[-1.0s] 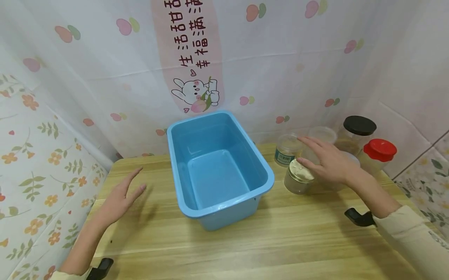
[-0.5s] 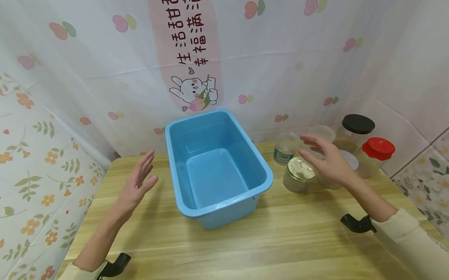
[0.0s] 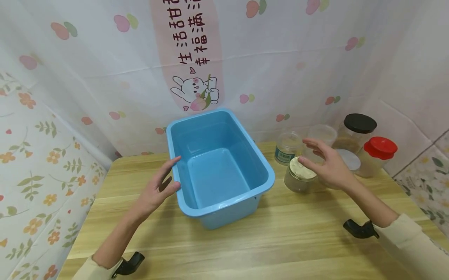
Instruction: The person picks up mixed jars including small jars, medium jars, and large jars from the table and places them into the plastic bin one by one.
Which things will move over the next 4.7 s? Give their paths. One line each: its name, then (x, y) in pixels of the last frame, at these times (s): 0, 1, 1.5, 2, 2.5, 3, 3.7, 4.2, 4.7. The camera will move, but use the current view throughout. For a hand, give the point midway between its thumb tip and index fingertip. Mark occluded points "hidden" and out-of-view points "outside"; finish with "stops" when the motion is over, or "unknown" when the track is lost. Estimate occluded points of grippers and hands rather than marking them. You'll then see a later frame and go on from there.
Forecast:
right hand: (305, 151) (304, 160) (304, 162) (305, 164) (308, 165) (307, 168) stops

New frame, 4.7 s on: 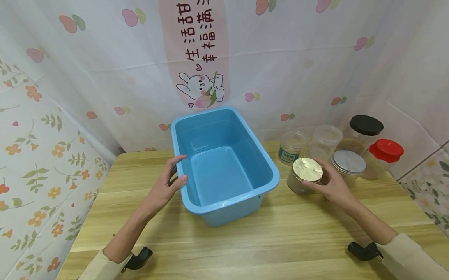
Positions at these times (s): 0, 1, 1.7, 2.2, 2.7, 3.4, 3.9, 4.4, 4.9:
small clear jar with gold lid: (304, 176) (302, 174) (301, 170) (302, 164) (302, 160) (299, 151) (298, 146) (296, 142) (291, 138)
right hand: (311, 171) (308, 169) (307, 163) (308, 157) (307, 153) (304, 145) (302, 140) (300, 136) (293, 132)

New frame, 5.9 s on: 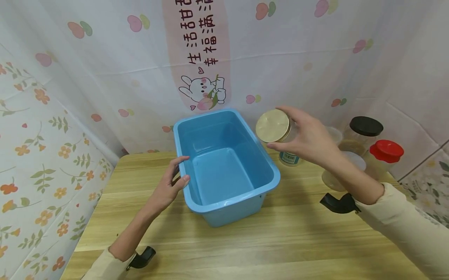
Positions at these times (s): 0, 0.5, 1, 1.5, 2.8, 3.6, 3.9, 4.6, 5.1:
small clear jar with gold lid: (276, 131) (266, 128) (256, 132) (243, 136) (226, 143) (230, 192) stops
right hand: (275, 128) (263, 127) (249, 134) (235, 140) (220, 153) (234, 150) (246, 141) (268, 135) (279, 138)

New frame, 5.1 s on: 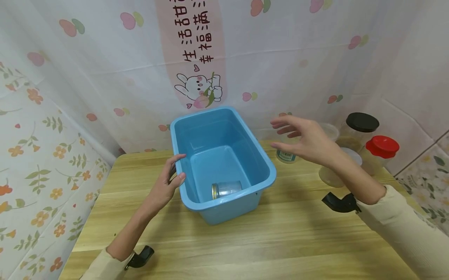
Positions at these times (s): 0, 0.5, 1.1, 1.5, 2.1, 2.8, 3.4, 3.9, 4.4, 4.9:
right hand: (275, 135) (284, 140) (292, 143) (297, 144) (306, 140) (321, 138) (331, 140) (338, 143) (344, 145) (346, 148)

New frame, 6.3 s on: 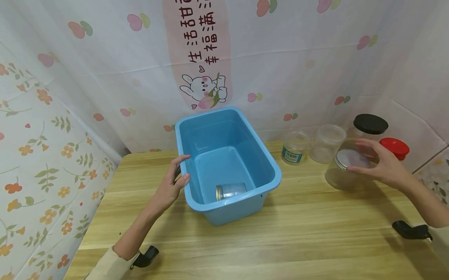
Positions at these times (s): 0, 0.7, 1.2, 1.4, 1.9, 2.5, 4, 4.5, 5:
medium clear jar with silver lid: (347, 169) (347, 169) (347, 169) (347, 169) (347, 169) (346, 167) (339, 160) (336, 157) (336, 154)
right hand: (358, 156) (356, 160) (356, 161) (355, 161) (355, 161) (355, 158) (348, 150) (346, 148) (345, 145)

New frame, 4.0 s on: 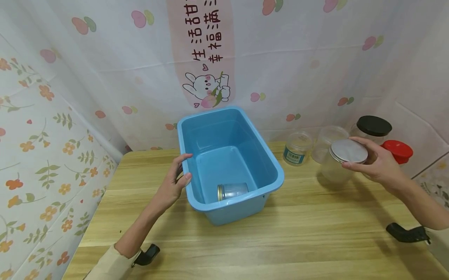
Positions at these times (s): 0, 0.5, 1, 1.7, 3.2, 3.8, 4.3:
medium clear jar with silver lid: (342, 161) (340, 158) (340, 155) (336, 152) (311, 144) (304, 140) (302, 137)
right hand: (352, 152) (349, 149) (348, 146) (345, 142) (319, 133) (311, 130) (308, 125)

